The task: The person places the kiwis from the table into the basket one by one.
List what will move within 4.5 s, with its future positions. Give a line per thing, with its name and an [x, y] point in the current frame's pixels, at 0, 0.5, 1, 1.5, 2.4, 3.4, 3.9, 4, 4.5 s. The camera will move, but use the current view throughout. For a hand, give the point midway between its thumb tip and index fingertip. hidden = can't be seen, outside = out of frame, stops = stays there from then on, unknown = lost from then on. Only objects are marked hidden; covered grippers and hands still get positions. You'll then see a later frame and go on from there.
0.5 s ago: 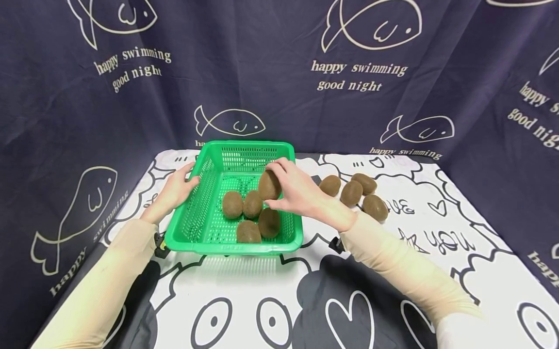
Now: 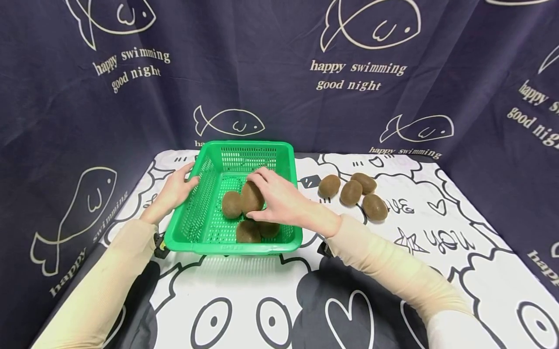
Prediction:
brown kiwi: [252, 197] [243, 209] [217, 223] stops
brown kiwi: [329, 186] [329, 186] [329, 186] [328, 185] [327, 185] [327, 179] [326, 167] [326, 166] [320, 165]
right hand: [252, 197] [242, 210] [253, 189] [315, 163] [331, 185] [329, 178] [328, 167] [328, 166] [321, 165]

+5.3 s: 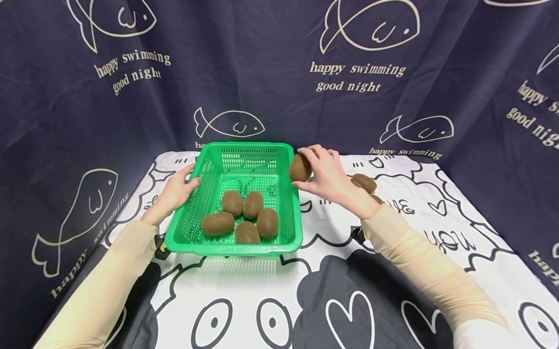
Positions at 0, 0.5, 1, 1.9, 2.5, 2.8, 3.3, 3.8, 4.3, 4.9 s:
brown kiwi: [300, 168] [287, 175] [279, 183] [272, 200] stops
brown kiwi: hidden [352, 192] [352, 192] [352, 192] [350, 193] [349, 194] [348, 195] [347, 194] [341, 187] [334, 176]
right hand: [301, 168] [286, 176] [278, 184] [279, 182] [330, 171] [343, 187] [352, 198] [353, 196] [346, 188] [337, 175]

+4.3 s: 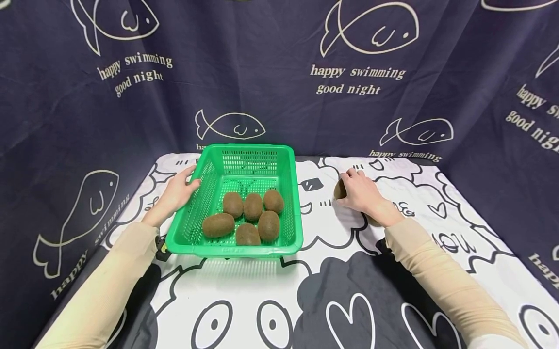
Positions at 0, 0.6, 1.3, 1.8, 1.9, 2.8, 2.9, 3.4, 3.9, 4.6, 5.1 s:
brown kiwi: [341, 189] [334, 178] [322, 174] [310, 171] [307, 170] [281, 177] [278, 179] [269, 185] [263, 200] stops
right hand: [346, 189] [337, 177] [324, 173] [311, 171] [309, 171] [282, 176] [278, 178] [269, 184] [272, 176] [331, 165] [356, 178]

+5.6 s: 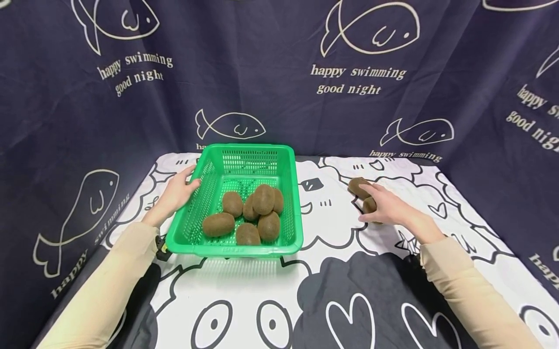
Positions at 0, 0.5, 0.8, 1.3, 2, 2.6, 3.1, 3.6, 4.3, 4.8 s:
brown kiwi: [372, 207] [372, 210] [373, 212] [373, 210] [361, 190] [347, 182] [331, 177] [318, 173] [299, 174] [277, 192]
right hand: [365, 201] [373, 211] [375, 212] [376, 212] [364, 189] [349, 183] [332, 177] [318, 172] [298, 174] [284, 179]

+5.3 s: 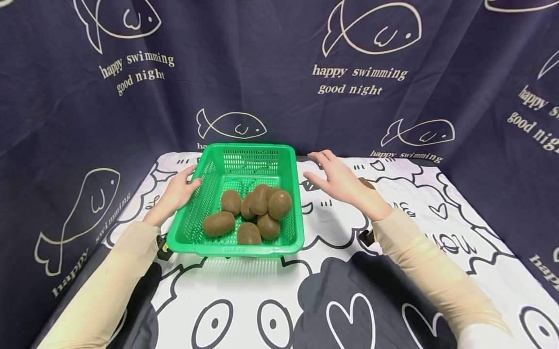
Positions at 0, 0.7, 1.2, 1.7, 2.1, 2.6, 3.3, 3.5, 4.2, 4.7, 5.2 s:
brown kiwi: [367, 184] [361, 186] [358, 186] [360, 189] [362, 188] [362, 189] [361, 184] [359, 179] [350, 171] [339, 169] [325, 167]
right hand: [312, 165] [353, 167] [362, 185] [367, 190] [368, 190] [367, 189] [366, 184] [364, 179] [354, 171] [343, 168] [329, 167]

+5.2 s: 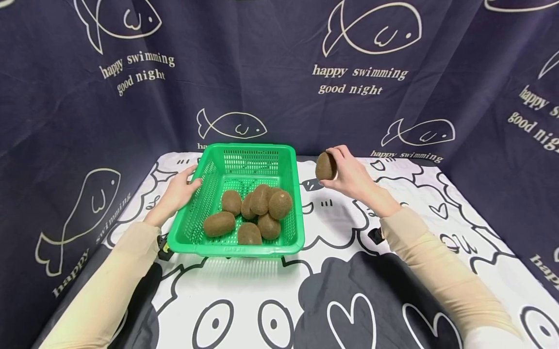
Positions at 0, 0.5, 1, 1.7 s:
brown kiwi: [326, 167] [313, 165] [297, 166] [275, 176]
right hand: [330, 167] [316, 165] [299, 167] [291, 163]

